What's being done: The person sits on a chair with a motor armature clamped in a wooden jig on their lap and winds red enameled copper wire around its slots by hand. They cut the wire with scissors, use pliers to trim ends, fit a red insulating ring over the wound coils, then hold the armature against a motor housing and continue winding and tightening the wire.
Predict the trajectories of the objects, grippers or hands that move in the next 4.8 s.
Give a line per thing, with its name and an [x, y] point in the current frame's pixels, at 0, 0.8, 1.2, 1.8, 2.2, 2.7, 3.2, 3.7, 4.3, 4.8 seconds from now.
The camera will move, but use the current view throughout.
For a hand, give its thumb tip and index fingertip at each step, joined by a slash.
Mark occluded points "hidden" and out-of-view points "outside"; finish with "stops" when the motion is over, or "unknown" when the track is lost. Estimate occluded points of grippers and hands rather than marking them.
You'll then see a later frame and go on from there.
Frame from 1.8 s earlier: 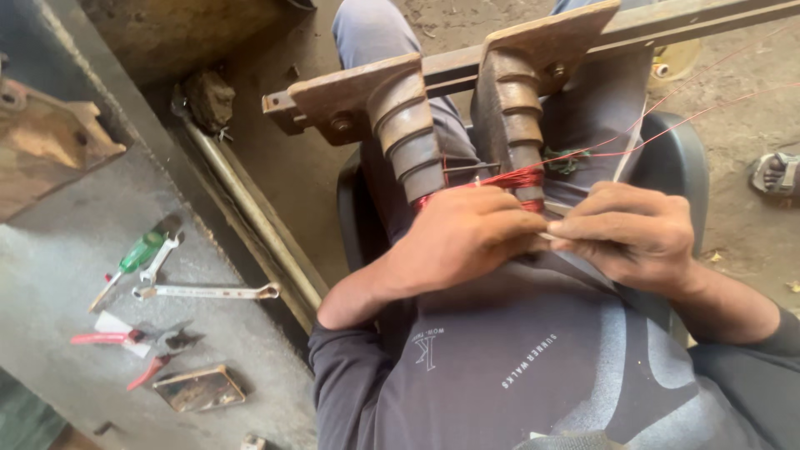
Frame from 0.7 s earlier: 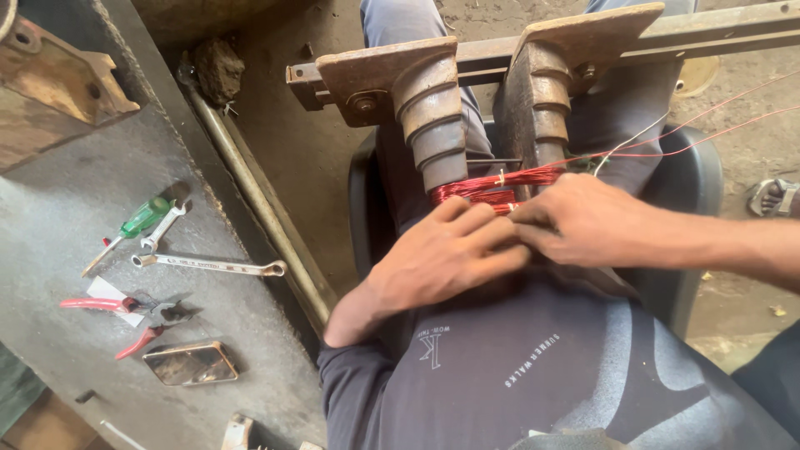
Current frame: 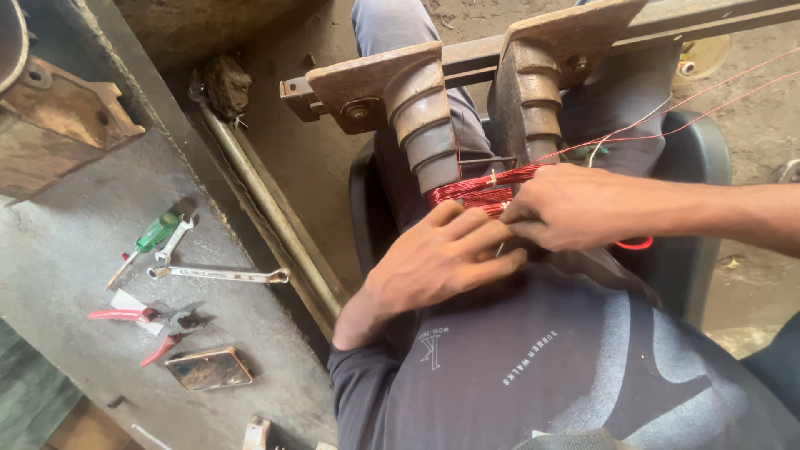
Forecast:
red copper wire coils: [488, 199] [491, 207] [505, 206] [495, 221] [478, 218] [475, 221] [481, 231] [481, 239] stops
white string: [600, 145] [632, 168] [633, 161] [614, 182] [597, 183] [593, 182] [624, 186] [623, 200] [618, 202] [600, 207]
left hand: [485, 268]/[508, 256] [483, 260]/[511, 235] [499, 268]/[511, 255] [496, 285]/[496, 258] [499, 262]/[522, 226] [492, 259]/[496, 238] [507, 290]/[498, 253] [498, 253]/[498, 238] [494, 265]/[501, 252] [489, 263]/[503, 238]
right hand: [513, 235]/[504, 229] [528, 243]/[500, 225] [524, 234]/[508, 221] [521, 280]/[507, 264] [528, 284]/[513, 264] [512, 253]/[515, 231] [520, 261]/[514, 253] [527, 306]/[531, 289] [527, 304]/[527, 297] [514, 341]/[528, 311]

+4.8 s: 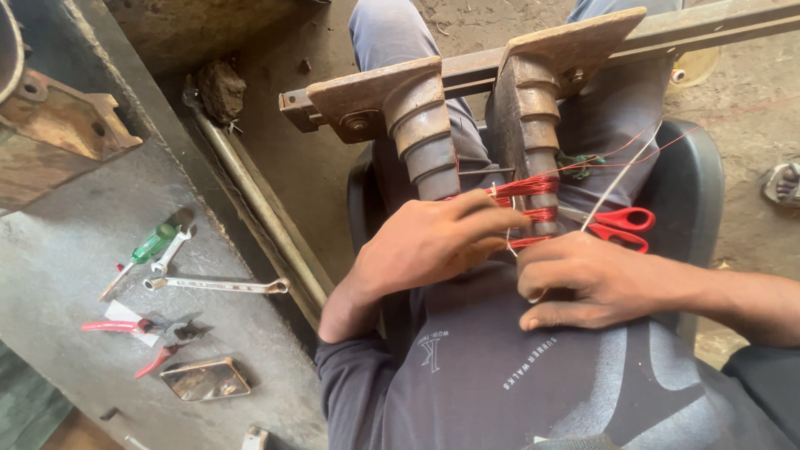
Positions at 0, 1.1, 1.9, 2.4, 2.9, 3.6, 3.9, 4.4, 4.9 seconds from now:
red-handled scissors: [605, 222] [605, 222] [605, 222] [605, 222] [605, 222] [609, 235] [594, 249] [614, 275] [639, 270]
white string: [611, 188] [607, 172] [597, 175] [596, 179] [609, 174] [566, 173] [554, 176] [561, 177] [573, 169]
left hand: [499, 249]/[514, 222] [513, 256]/[502, 240] [492, 250]/[479, 239] [502, 259]/[505, 239] [478, 260]/[470, 254] [503, 270]/[522, 248] [495, 265]/[485, 256] [505, 249]/[512, 230] [519, 236]/[523, 224]
right hand: [526, 328]/[539, 297] [519, 251]/[513, 231] [516, 253]/[511, 233] [522, 252]/[517, 241] [540, 243]/[551, 232] [619, 254]/[628, 228] [606, 275]/[623, 247] [635, 302]/[624, 286] [676, 313]/[656, 245]

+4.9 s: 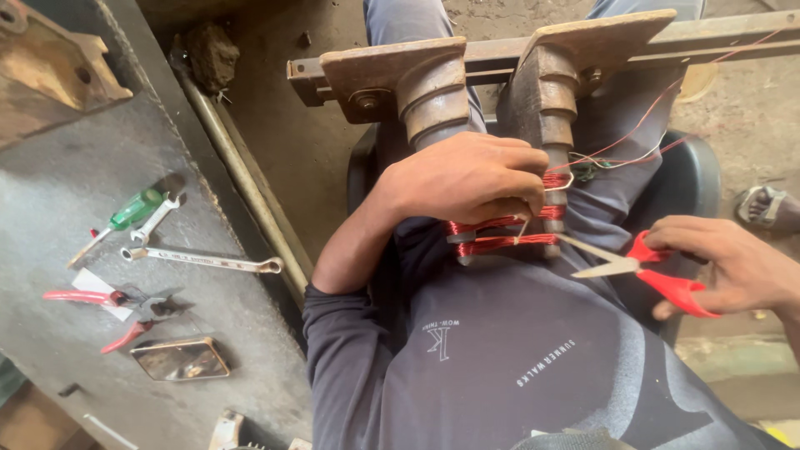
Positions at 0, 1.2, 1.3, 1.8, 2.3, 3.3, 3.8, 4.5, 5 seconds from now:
red-handled scissors: [635, 265] [640, 265] [637, 266] [591, 235] stops
red-handled pliers: [128, 311] [128, 311] [128, 311] [128, 311] [124, 303] [118, 288] [14, 351] hidden [770, 115]
white string: [578, 160] [622, 156] stops
left hand: [525, 219]/[530, 206] [595, 166]/[682, 131] [574, 134]/[627, 85] [364, 44]/[334, 27] [360, 101]/[330, 93] [168, 246]/[149, 286] [6, 370]/[23, 372] unknown
right hand: [663, 312]/[650, 244] [664, 308]/[641, 265] [646, 312]/[638, 279] [618, 248]/[607, 217] [607, 250]/[604, 224] [587, 207]/[574, 184] [597, 205]/[586, 175] [572, 214]/outside [720, 105]/[753, 64]

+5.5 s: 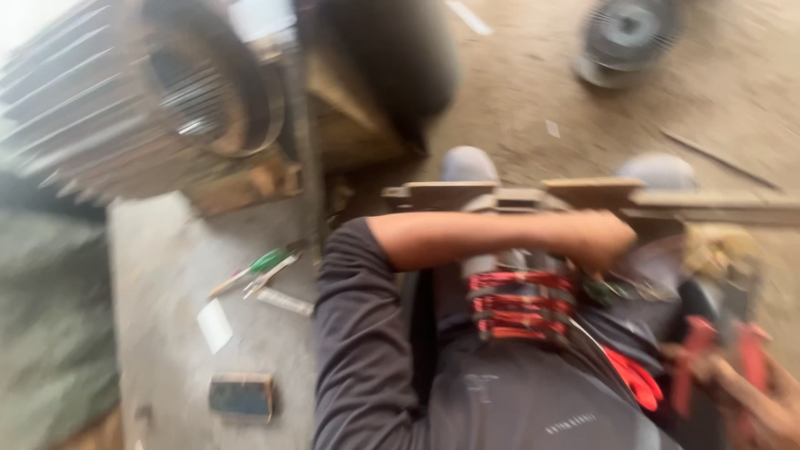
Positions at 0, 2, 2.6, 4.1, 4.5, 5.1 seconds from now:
red-handled pliers: [722, 347] [683, 351] [714, 367] hidden hidden hidden
left hand: [597, 280]/[598, 263] [702, 293]/[718, 286] [761, 267]/[781, 256] [698, 223]/[692, 215] [673, 202]/[670, 198] [664, 193]/[657, 187]
right hand: [709, 340]/[699, 328] [641, 361]/[647, 345] [632, 378]/[631, 360] unknown

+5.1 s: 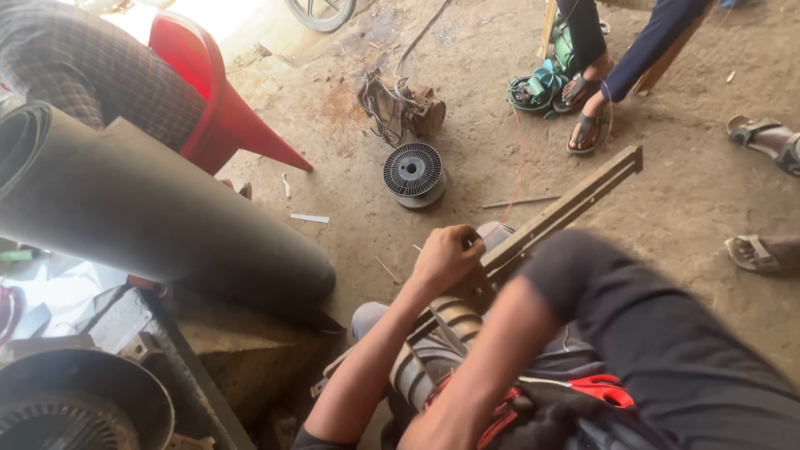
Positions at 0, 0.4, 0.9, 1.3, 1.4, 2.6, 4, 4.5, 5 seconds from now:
red copper wire coils: [488, 413] [488, 413] [488, 413] [488, 413] [488, 413] [488, 413] [488, 413] [488, 413] [468, 406]
left hand: [481, 242]/[477, 241] [489, 248]/[487, 242] [473, 243]/[472, 235] [472, 245]/[478, 246] [473, 246]/[479, 246] [483, 264]/[486, 243] [464, 252]/[463, 236] [471, 285]/[473, 278] [389, 349]/[370, 324]
right hand: outside [491, 245]/[485, 225] [503, 255]/[499, 246] [504, 241]/[499, 234] [503, 244]/[497, 239] [495, 248]/[486, 247] [495, 248]/[485, 250] [497, 269]/[487, 270] [615, 178]/[614, 160]

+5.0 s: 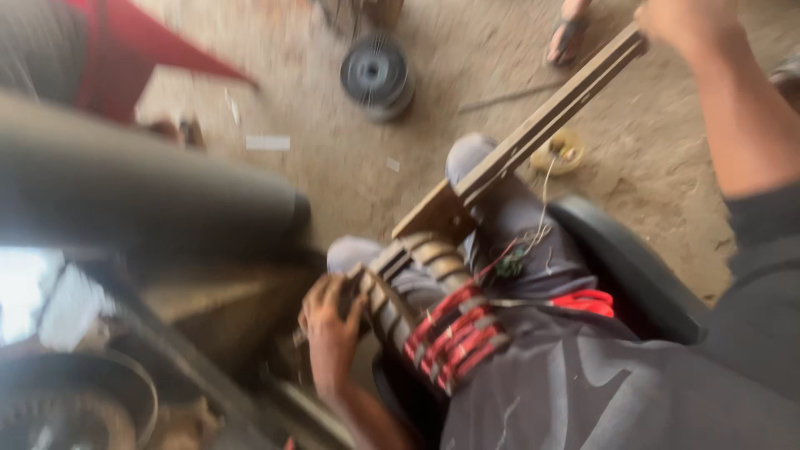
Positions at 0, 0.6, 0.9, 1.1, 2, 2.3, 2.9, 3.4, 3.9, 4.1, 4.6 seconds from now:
stepped coil winding jig with slotted rail: [400, 265] [396, 262] [387, 255] [376, 261] [379, 260] [380, 259] [374, 262] [374, 256] [375, 259] stops
red copper wire coils: [454, 337] [396, 252] [372, 254] [378, 248] [371, 240] [371, 237] [364, 241] [354, 240] [350, 244] stops
left hand: [367, 294]/[343, 272] [337, 253]/[332, 253] [332, 249]/[334, 248] [331, 289]/[335, 286] [347, 310]/[364, 241] [355, 311]/[364, 241] [344, 278]/[346, 242] [325, 317]/[350, 243] [329, 324]/[352, 243] [332, 324]/[350, 244] [325, 323]/[340, 250]
right hand: [615, 63]/[615, 38] [416, 259]/[389, 228] [320, 268]/[345, 231] [325, 267]/[363, 232] [323, 252]/[345, 244] [325, 251]/[345, 242] [309, 262]/[352, 221] [308, 253]/[364, 207] [296, 255]/[355, 220] [298, 260]/[349, 223] [301, 269]/[350, 235]

